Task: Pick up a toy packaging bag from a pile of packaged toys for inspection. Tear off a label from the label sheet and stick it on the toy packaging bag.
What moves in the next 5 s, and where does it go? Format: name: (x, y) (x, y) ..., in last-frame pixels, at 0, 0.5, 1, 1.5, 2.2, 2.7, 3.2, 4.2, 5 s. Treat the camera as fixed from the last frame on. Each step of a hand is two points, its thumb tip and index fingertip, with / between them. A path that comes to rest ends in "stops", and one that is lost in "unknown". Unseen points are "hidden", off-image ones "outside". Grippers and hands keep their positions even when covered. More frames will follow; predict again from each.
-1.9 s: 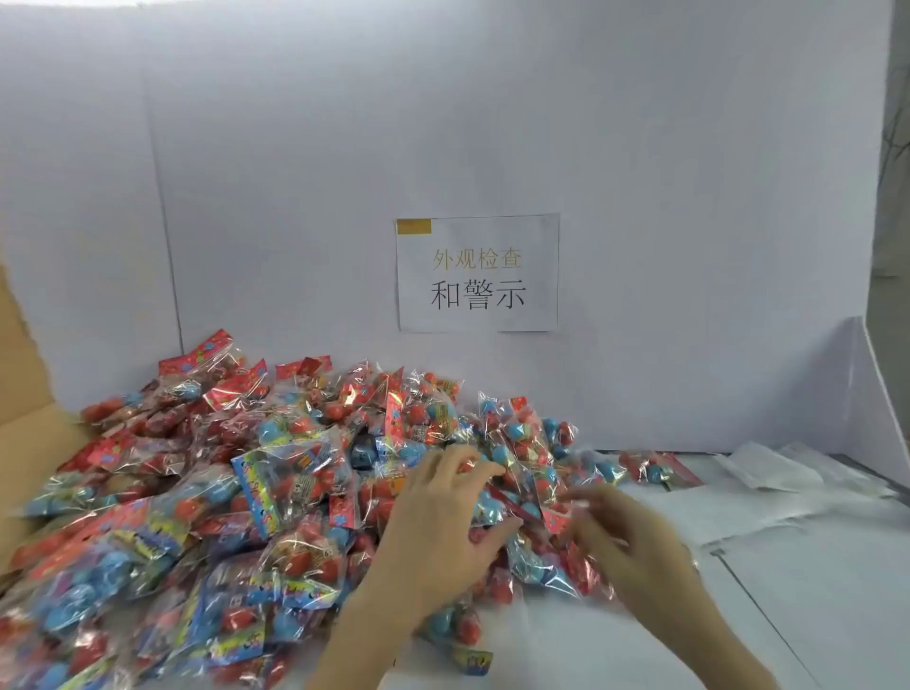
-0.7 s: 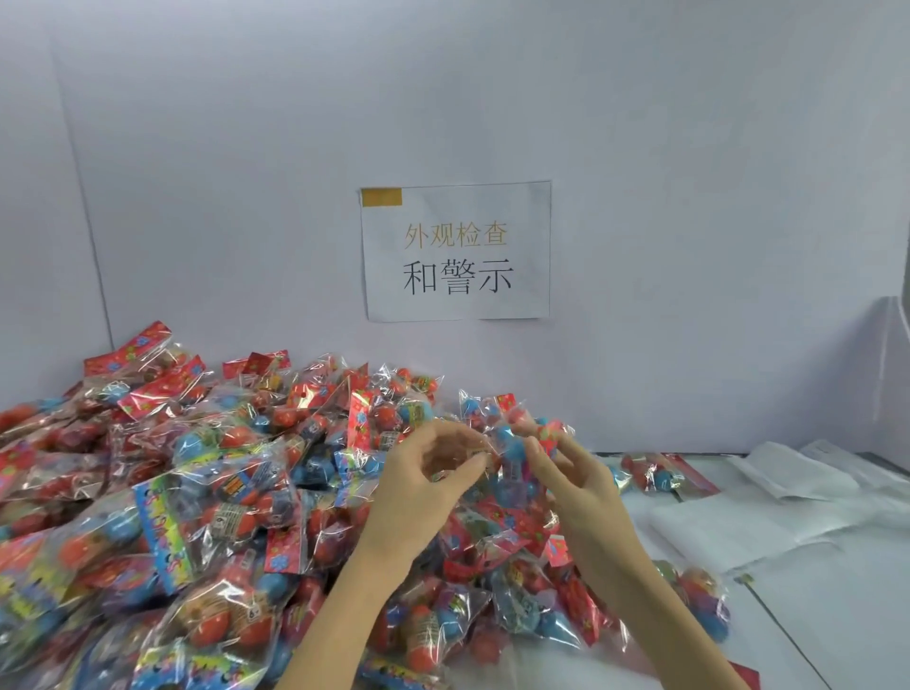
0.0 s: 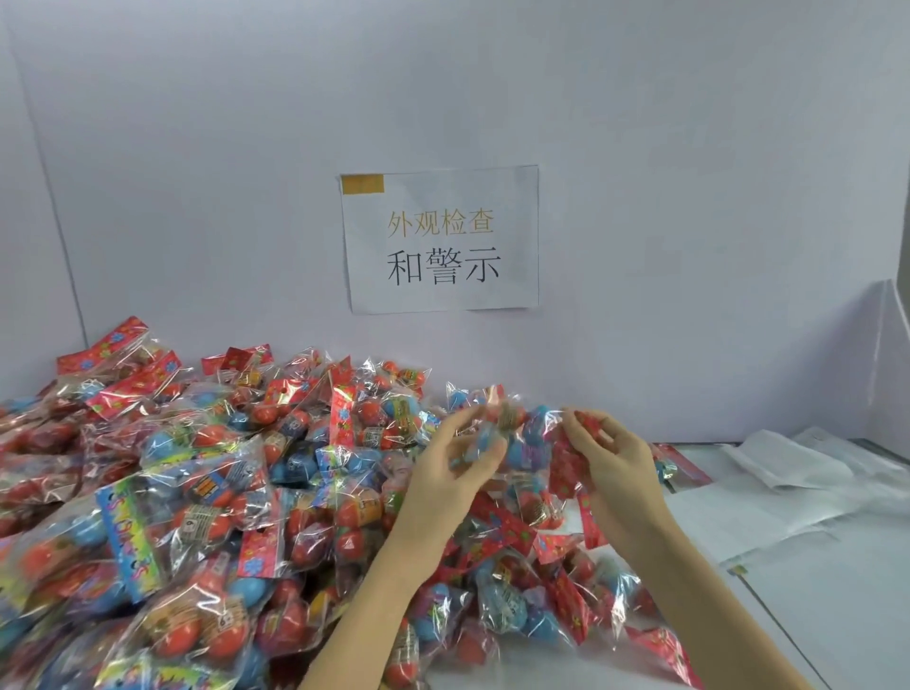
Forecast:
clear toy bag with red header and blue and purple balls: (523, 444) (511, 476) (512, 465) (494, 459) (487, 425) (462, 424) (463, 419) (463, 426) (450, 415)
long white folded label sheet: (732, 516) (732, 516) (732, 516) (732, 516) (732, 516) (732, 516) (767, 512) (721, 461) (640, 417)
left hand: (508, 439)/(498, 410) (484, 434)/(492, 431) (510, 449)/(496, 428) (471, 421)/(483, 427) (485, 452)/(467, 406) (477, 430)/(453, 417) (472, 445)/(426, 374) (470, 452)/(495, 443) (466, 433)/(482, 440)
right hand: (565, 419)/(554, 425) (544, 428)/(536, 479) (563, 423)/(531, 444) (531, 445)/(521, 445) (526, 448)/(537, 422) (505, 486)/(491, 439) (676, 512)/(670, 499) (700, 441)/(697, 418) (529, 445)/(537, 427)

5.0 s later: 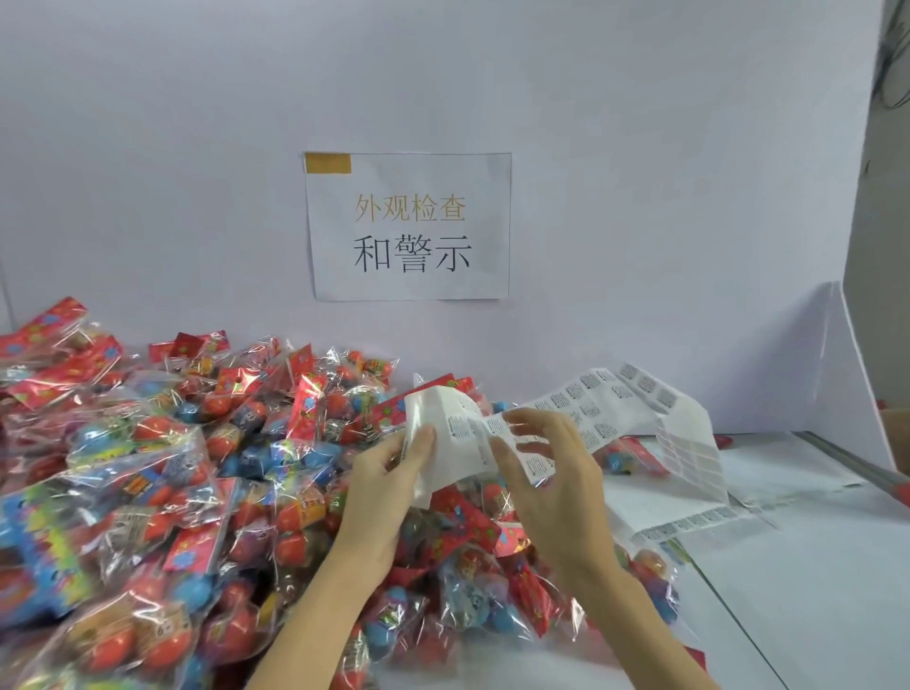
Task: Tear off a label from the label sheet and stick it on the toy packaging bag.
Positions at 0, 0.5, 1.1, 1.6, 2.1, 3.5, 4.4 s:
clear toy bag with red header and blue and purple balls: (415, 407) (427, 408) (424, 408) (418, 398) (419, 403) (439, 405) (445, 413)
long white folded label sheet: (604, 410) (599, 416) (629, 429) (629, 458) stops
left hand: (431, 425)/(447, 432) (458, 440)/(454, 431) (501, 466)/(465, 425) (451, 422)/(451, 421) (445, 429)/(444, 419) (454, 438)/(434, 383) (461, 443)/(449, 397)
right hand: (494, 438)/(503, 420) (486, 455)/(478, 440) (576, 409)/(558, 408) (491, 448)/(497, 391) (469, 451)/(474, 430) (492, 443)/(484, 428) (479, 450)/(501, 410)

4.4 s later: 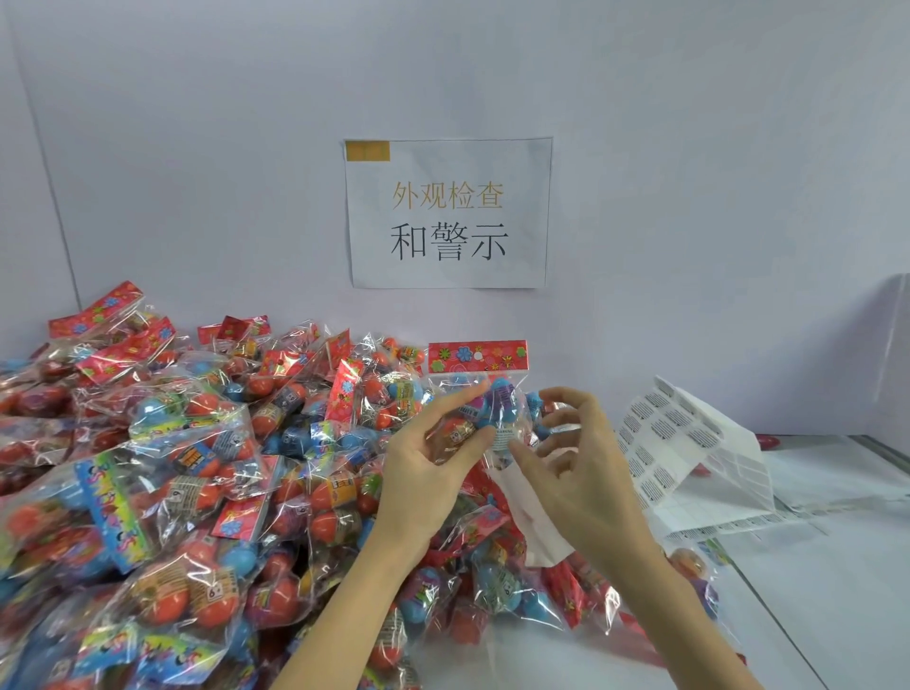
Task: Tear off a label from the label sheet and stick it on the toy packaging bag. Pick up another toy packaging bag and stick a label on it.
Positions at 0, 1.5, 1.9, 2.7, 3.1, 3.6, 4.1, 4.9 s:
clear toy bag with red header and blue and purple balls: (481, 400) (487, 407) (466, 407) (577, 368) outside hidden hidden hidden
clear toy bag with red header and red and blue balls: hidden hidden hidden (449, 450) (478, 463) (509, 441) (519, 434) (520, 466)
left hand: (496, 431)/(485, 384) (476, 411)/(430, 387) (459, 402)/(442, 390) (465, 404)/(463, 383) (494, 475)/(480, 421) (497, 435)/(485, 407) (486, 422)/(466, 382) (488, 434)/(484, 423)
right hand: (514, 438)/(538, 399) (541, 422)/(529, 419) (481, 459)/(484, 419) (607, 393)/(588, 398) (711, 387)/(673, 358) (547, 438)/(541, 426) (534, 436)/(530, 426) (554, 425)/(521, 438)

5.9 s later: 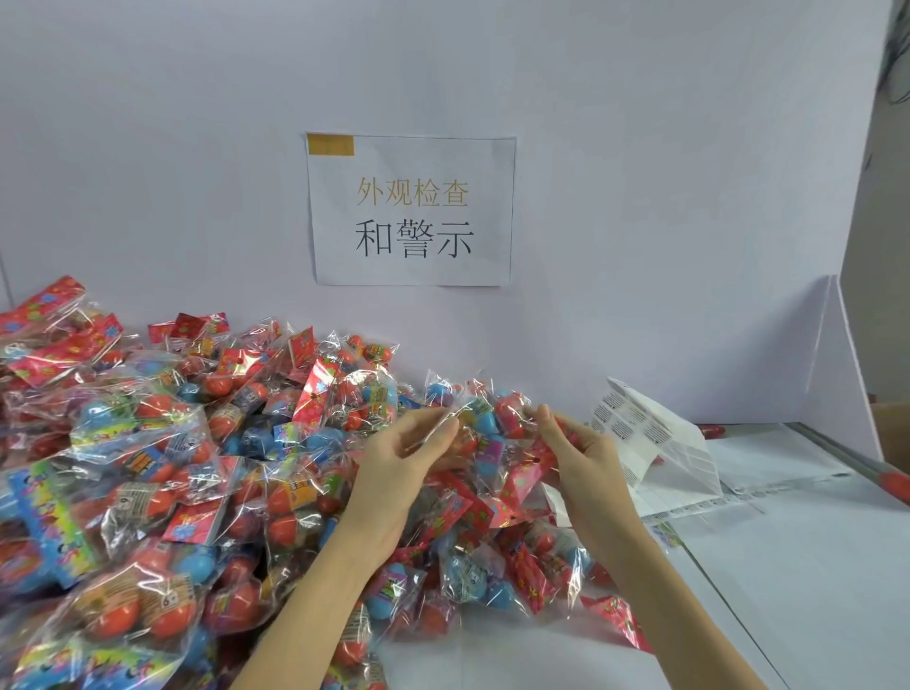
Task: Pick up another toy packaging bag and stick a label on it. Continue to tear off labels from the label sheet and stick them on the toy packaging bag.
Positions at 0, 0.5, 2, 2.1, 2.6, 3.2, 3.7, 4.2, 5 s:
long white folded label sheet: (641, 444) (641, 444) (641, 444) (641, 444) (641, 444) (627, 445) (565, 467) (517, 464) (526, 469)
clear toy bag with red header and red and blue balls: (496, 444) (482, 464) (448, 415) (446, 417) (419, 401) (422, 405) (427, 404) (437, 400) (366, 378)
left hand: (457, 420)/(456, 406) (458, 419)/(467, 406) (417, 399)/(423, 419) (416, 400)/(422, 423) (423, 409)/(378, 348) (426, 430)/(458, 426) (465, 419)/(470, 434) (444, 422)/(472, 420) (405, 441)/(418, 406)
right hand: (538, 408)/(511, 429) (513, 417)/(493, 455) (465, 456)/(460, 446) (469, 454)/(458, 452) (539, 426)/(532, 411) (573, 432)/(581, 415) (494, 436)/(469, 427) (472, 462)/(479, 410) (535, 424)/(533, 425)

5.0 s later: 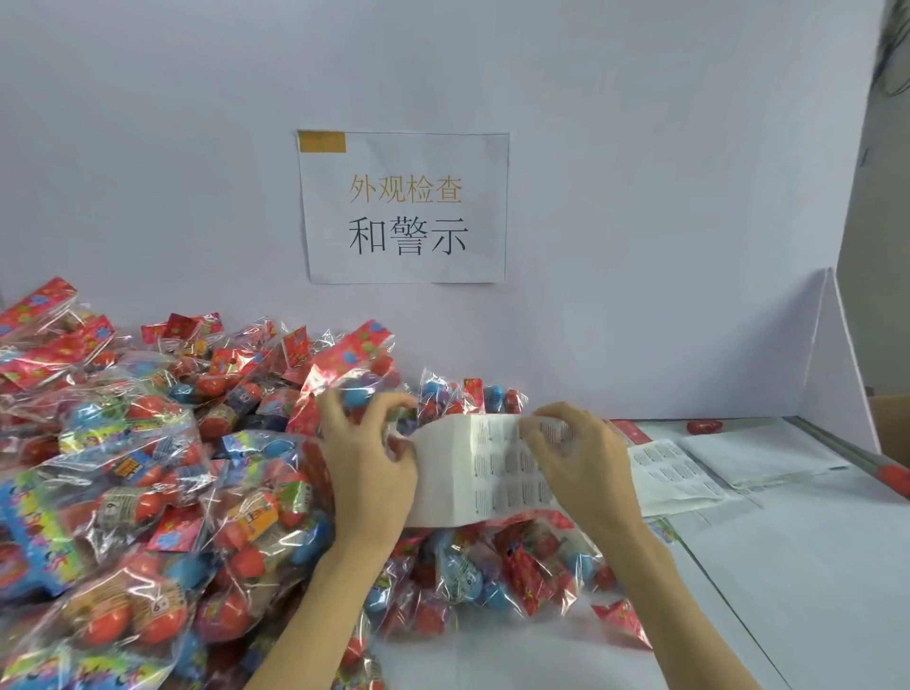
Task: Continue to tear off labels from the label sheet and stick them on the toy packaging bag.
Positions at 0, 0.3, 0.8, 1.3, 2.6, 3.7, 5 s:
long white folded label sheet: (519, 467) (517, 472) (508, 473) (504, 487) (516, 481) (601, 484) (601, 484)
clear toy bag with red header and red and blue balls: (360, 377) (425, 387) (441, 396) (423, 394) (430, 402) (439, 404) (445, 406)
left hand: (400, 440)/(412, 404) (478, 433)/(463, 423) (464, 429)/(475, 436) (458, 432)/(449, 432) (450, 426)/(449, 445) (442, 418)/(434, 371) (464, 429)/(454, 380)
right hand: (530, 421)/(529, 422) (519, 427)/(525, 441) (499, 436)/(475, 399) (485, 436)/(478, 418) (530, 400)/(527, 397) (518, 407)/(508, 401) (482, 431)/(504, 389)

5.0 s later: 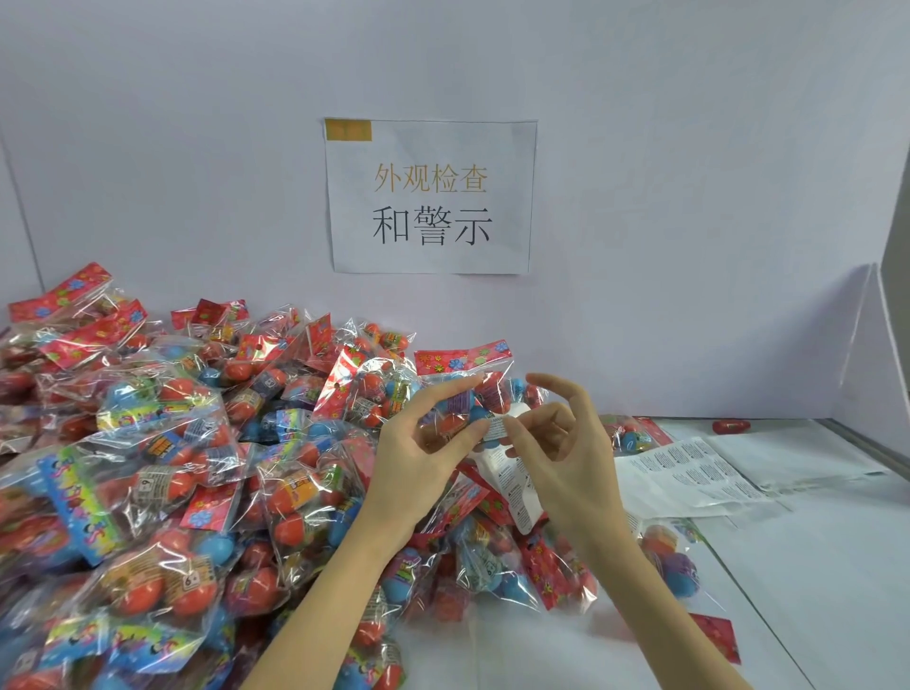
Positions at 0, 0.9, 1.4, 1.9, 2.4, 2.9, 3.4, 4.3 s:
clear toy bag with red header and red and blue balls: (468, 396) (471, 393) (472, 388) (474, 390) (479, 394) (461, 404) (464, 397) (733, 307)
left hand: (487, 419)/(478, 370) (489, 419)/(480, 372) (491, 423)/(478, 367) (493, 425)/(482, 369) (492, 414)/(462, 350) (439, 385)/(438, 410) (437, 387)/(414, 379) (444, 404)/(446, 386)
right hand: (505, 423)/(528, 380) (506, 417)/(508, 430) (516, 422)/(512, 401) (514, 414)/(492, 417) (497, 420)/(497, 423) (503, 421)/(490, 422) (514, 420)/(499, 413) (743, 349)/(695, 331)

